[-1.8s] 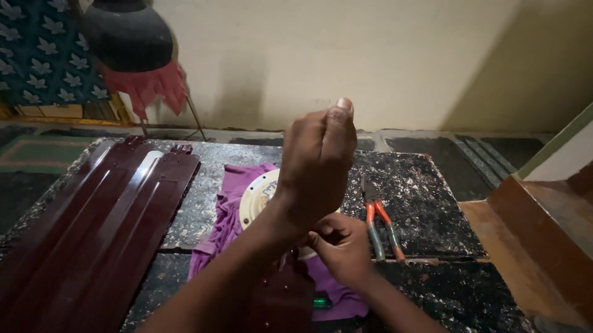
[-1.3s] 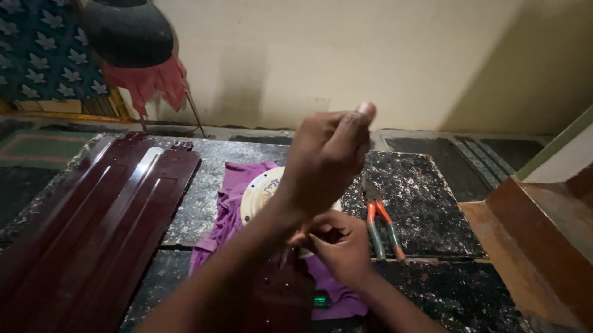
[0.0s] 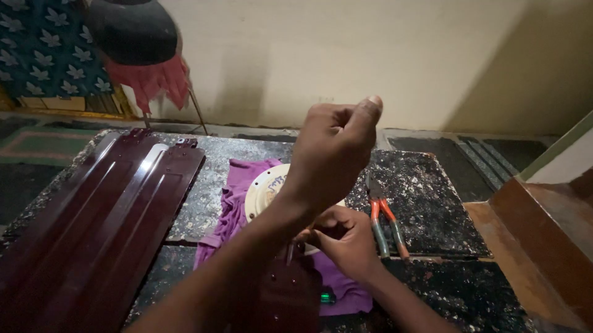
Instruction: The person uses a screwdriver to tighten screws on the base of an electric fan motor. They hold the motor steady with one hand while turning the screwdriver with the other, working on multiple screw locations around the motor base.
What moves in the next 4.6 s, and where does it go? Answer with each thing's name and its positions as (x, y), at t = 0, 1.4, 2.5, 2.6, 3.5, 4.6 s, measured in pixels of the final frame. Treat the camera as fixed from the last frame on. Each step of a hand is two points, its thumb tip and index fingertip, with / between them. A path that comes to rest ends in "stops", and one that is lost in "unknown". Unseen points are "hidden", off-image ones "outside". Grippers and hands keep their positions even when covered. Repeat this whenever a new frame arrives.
large green-handled screwdriver with yellow shaft: hidden (309, 189) (324, 189) (323, 192) (323, 187) (325, 192)
left hand: (373, 97)/(358, 152) (318, 162)/(351, 163) (364, 169)/(361, 143) (369, 167)/(363, 146) (360, 167)/(373, 141) (339, 165)/(373, 157)

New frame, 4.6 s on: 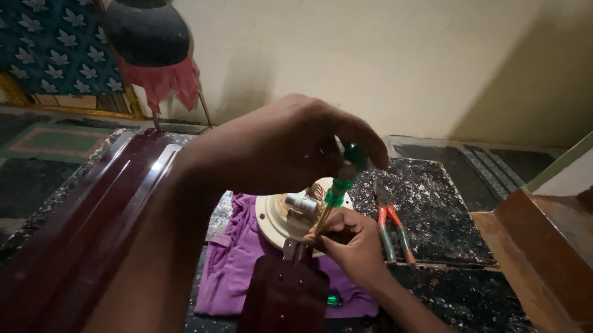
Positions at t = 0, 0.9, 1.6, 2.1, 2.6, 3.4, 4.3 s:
left hand: (354, 167)/(388, 160) (354, 177)/(378, 166) (358, 171)/(394, 156) (379, 187)/(389, 144) (356, 167)/(383, 142) (359, 178)/(392, 151) (351, 185)/(386, 150)
right hand: (309, 239)/(315, 236) (309, 239)/(314, 236) (311, 241)/(314, 233) (309, 239)/(314, 232) (310, 240)/(316, 234) (310, 240)/(316, 232) (307, 244)/(318, 218)

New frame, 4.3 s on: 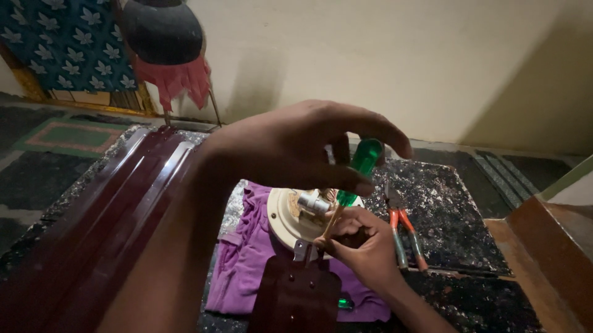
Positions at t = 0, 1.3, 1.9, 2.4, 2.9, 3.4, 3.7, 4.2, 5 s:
left hand: (369, 187)/(406, 153) (370, 188)/(378, 159) (378, 180)/(400, 169) (378, 166)/(388, 151) (408, 170)/(385, 156) (397, 157)/(394, 148) (375, 173)/(394, 165) (375, 158)/(394, 142) (405, 173)/(399, 148)
right hand: (318, 245)/(329, 220) (323, 245)/(327, 222) (326, 245)/(327, 229) (332, 244)/(329, 232) (323, 243)/(326, 234) (322, 242)/(326, 234) (322, 241)/(325, 234) (322, 241)/(328, 229) (322, 241)/(328, 237)

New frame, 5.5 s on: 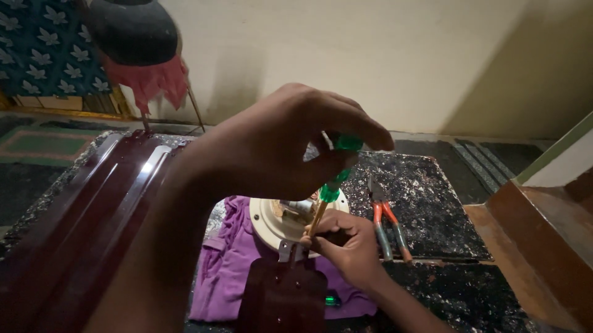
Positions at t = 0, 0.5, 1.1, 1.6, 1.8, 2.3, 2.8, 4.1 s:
left hand: (355, 157)/(390, 144) (384, 173)/(377, 153) (352, 163)/(390, 154) (354, 176)/(359, 149) (364, 175)/(358, 150) (350, 161)/(375, 143) (361, 177)/(338, 144) (361, 185)/(352, 154)
right hand: (304, 242)/(307, 238) (302, 246)/(305, 224) (308, 240)/(306, 230) (307, 242)/(308, 229) (307, 241)/(307, 231) (310, 238)/(305, 232) (308, 256)/(297, 232) (311, 254)/(291, 234)

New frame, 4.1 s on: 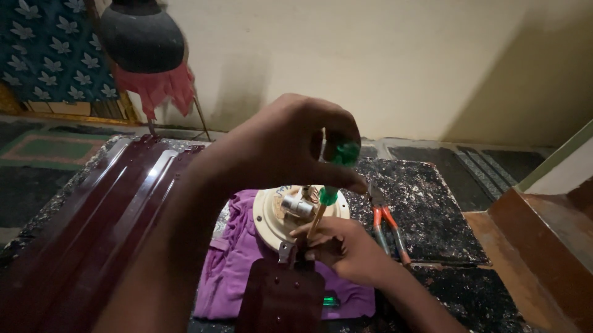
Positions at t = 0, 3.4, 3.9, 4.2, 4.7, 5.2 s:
large green-handled screwdriver with yellow shaft: (329, 194) hidden outside outside (429, 277) (364, 140)
maroon fan blade: (282, 297) (294, 287) (404, 277) (447, 281) (439, 267) (439, 267)
left hand: (360, 188)/(352, 160) outside outside/(400, 322) outside (460, 279)/(433, 298) (384, 146)/(388, 125)
right hand: (313, 256)/(294, 236) (474, 182)/(457, 180) (455, 193)/(443, 194) (456, 191)/(447, 190) (429, 200)/(427, 197) (416, 193)/(416, 185)

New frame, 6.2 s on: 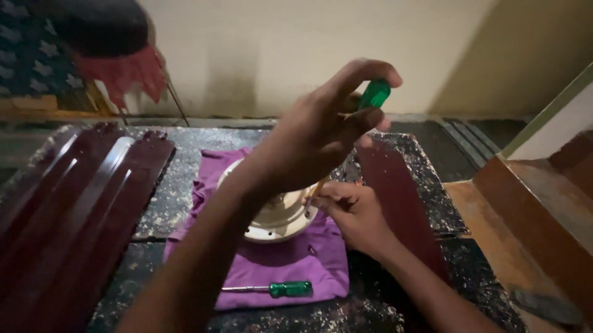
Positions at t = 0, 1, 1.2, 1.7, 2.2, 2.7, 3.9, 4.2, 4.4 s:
large green-handled screwdriver with yellow shaft: (357, 125) (327, 151) (325, 153) (325, 154) (326, 158) (329, 154) (340, 160) (336, 159) (328, 158)
left hand: (375, 121)/(390, 87) (335, 118)/(362, 91) (333, 120)/(361, 91) (331, 117)/(359, 96) (334, 130)/(359, 104) (355, 128)/(350, 85) (363, 125)/(367, 107) (370, 132)/(383, 90) (365, 137)/(372, 99)
right hand: (316, 203)/(307, 197) (316, 205)/(310, 199) (315, 205)/(309, 199) (313, 207)/(308, 202) (311, 210)/(307, 200) (310, 208)/(309, 197) (308, 213)/(307, 202) (313, 209)/(306, 201) (313, 206)/(306, 202)

